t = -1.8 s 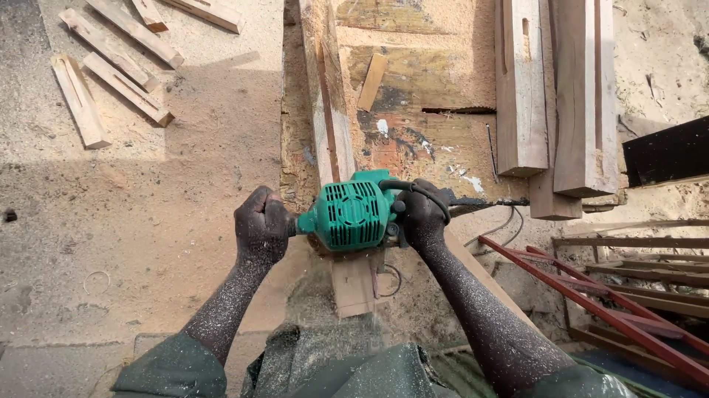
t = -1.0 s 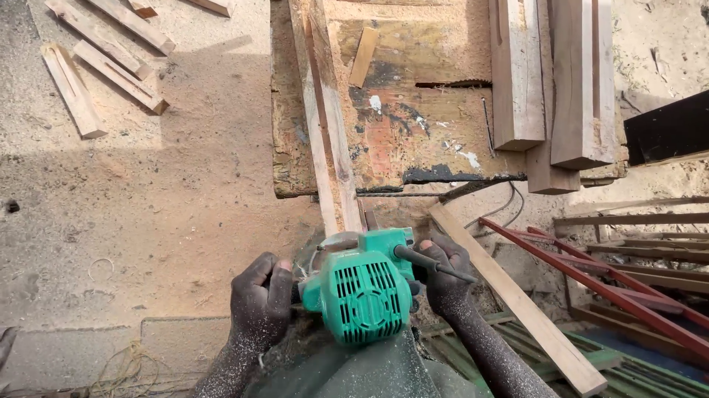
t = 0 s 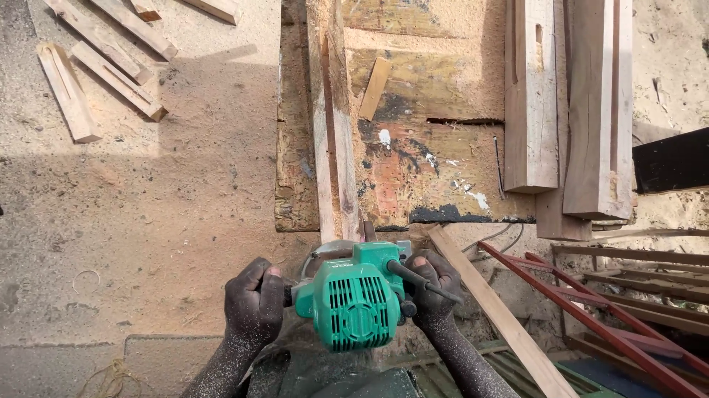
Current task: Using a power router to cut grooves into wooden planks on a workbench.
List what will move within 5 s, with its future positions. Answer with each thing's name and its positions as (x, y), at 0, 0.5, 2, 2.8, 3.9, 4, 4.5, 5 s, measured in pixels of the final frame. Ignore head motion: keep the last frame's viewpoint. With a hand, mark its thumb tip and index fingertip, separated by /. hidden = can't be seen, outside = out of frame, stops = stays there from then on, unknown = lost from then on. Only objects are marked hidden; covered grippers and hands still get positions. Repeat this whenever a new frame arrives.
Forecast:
green power router: (354, 301) (341, 203) (344, 231) (341, 200) (357, 289) (357, 289) (338, 170) (348, 266)
left hand: (273, 269)/(267, 293) (260, 173)/(269, 195) (265, 211)/(280, 215) (267, 177)/(279, 184) (274, 263)/(284, 274) (275, 262)/(286, 273) (261, 155)/(273, 156) (272, 256)/(284, 265)
right hand: (419, 258)/(406, 271) (395, 180)/(397, 189) (413, 198)/(403, 214) (401, 179)/(400, 194) (423, 245)/(412, 262) (422, 245)/(409, 260) (409, 149)/(402, 162) (426, 230)/(407, 250)

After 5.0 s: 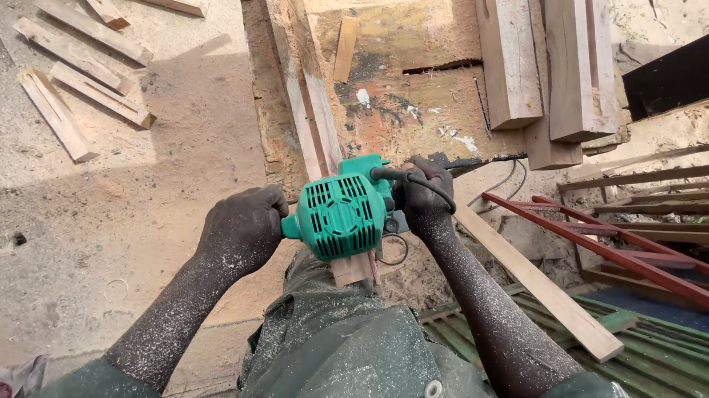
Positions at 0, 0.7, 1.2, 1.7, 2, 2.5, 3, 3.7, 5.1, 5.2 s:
green power router: (341, 213) (361, 286) (353, 267) (344, 234) (326, 162) (324, 166) (345, 261) (344, 256) (326, 181) (326, 180)
left hand: (267, 212)/(280, 220) (302, 282)/(303, 276) (290, 260)/(294, 255) (286, 226)/(290, 225) (269, 152)/(275, 154) (274, 164)/(272, 160) (289, 252)/(286, 248) (286, 245)/(286, 242) (234, 176)/(247, 168) (236, 173)/(249, 168)
right hand: (412, 169)/(397, 192) (422, 231)/(411, 248) (410, 213)/(402, 233) (405, 186)/(402, 208) (387, 124)/(383, 145) (392, 131)/(380, 144) (408, 208)/(401, 231) (403, 200)/(394, 219) (393, 149)/(383, 166) (395, 149)/(385, 160)

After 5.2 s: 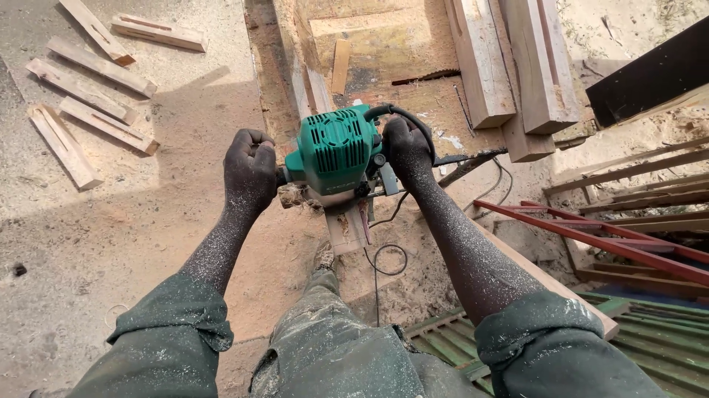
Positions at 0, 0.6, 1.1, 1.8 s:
green power router: (336, 153) (342, 170) (352, 198) (359, 219)
left hand: (262, 146)/(272, 143) (271, 158)/(275, 169) (291, 196)/(296, 195) (313, 239)/(304, 232)
right hand: (392, 125)/(383, 135) (390, 143)/(386, 148) (412, 168)/(402, 175) (423, 184)/(423, 197)

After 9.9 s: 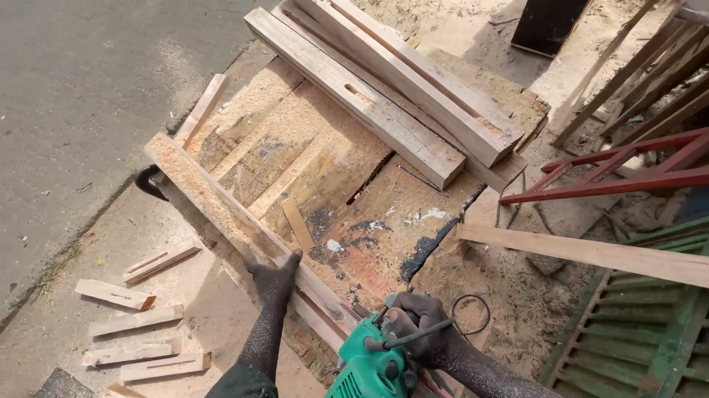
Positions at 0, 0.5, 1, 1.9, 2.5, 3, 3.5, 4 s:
green power router: (374, 363) (312, 310) (293, 312) (347, 371) (346, 359) (357, 352) (353, 332) (306, 316)
long grooved wooden plank: (260, 249) (238, 207) (252, 223) stops
left hand: (296, 251)/(240, 262) (271, 217)/(231, 219) (249, 333)/(263, 336) outside outside/(336, 348) (368, 375)/(366, 324) (361, 357)/(357, 306) (299, 366)/(291, 321)
right hand: (392, 308)/(400, 325) (346, 241)/(350, 260) (332, 240)/(337, 251) (390, 305)/(396, 313) (407, 287)/(414, 301) (409, 278)/(419, 294) (382, 269)/(405, 281) (345, 255)/(364, 268)

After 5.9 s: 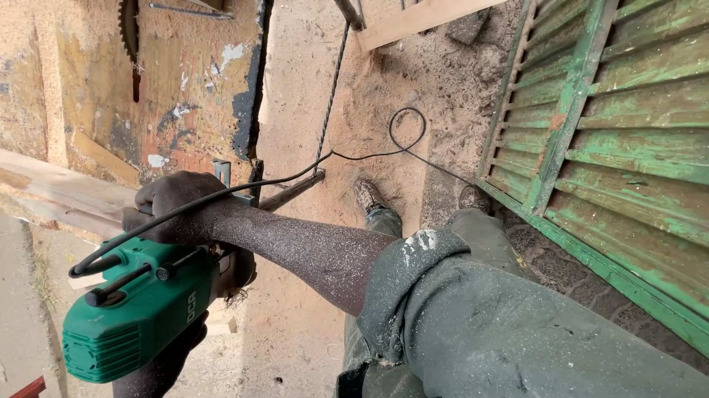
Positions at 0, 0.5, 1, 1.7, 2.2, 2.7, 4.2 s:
green power router: (144, 304) (104, 293) (120, 304) (143, 280) outside outside (139, 286)
right hand: (127, 215)/(167, 217) (82, 207)/(130, 212) (114, 217)/(137, 221) (88, 210)/(123, 211) outside outside (86, 220)/(118, 234)

